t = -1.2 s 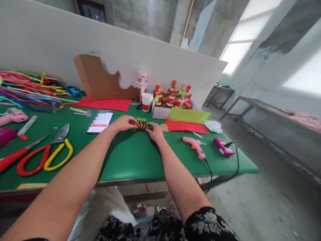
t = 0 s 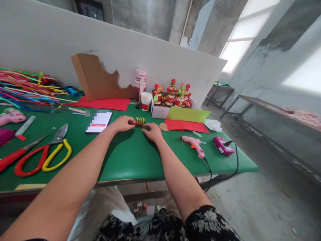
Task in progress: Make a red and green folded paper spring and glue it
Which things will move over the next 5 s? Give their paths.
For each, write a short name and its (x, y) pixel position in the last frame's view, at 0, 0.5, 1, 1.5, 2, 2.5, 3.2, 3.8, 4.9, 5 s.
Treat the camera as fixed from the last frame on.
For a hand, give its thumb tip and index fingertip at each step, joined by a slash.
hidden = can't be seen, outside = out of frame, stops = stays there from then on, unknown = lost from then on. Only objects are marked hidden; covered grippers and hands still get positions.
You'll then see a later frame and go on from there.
left hand: (133, 126)/(134, 127) (129, 126)/(136, 126) (129, 128)/(138, 128) (130, 127)/(139, 127) (128, 126)/(134, 127) (129, 127)/(138, 126) (131, 131)/(135, 133) stops
right hand: (142, 129)/(141, 127) (143, 130)/(141, 126) (151, 120)/(148, 123) (146, 125)/(144, 125) (144, 126)/(142, 122) (148, 124)/(145, 125) (150, 118)/(148, 128) (150, 119)/(144, 120) (154, 119)/(151, 118) (153, 117)/(149, 121)

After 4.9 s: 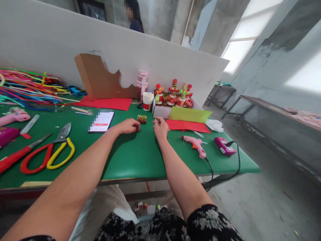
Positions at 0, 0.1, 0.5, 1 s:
right hand: (155, 119)/(153, 118) (154, 117)/(150, 121) (152, 118)/(149, 123) (151, 118)/(148, 123)

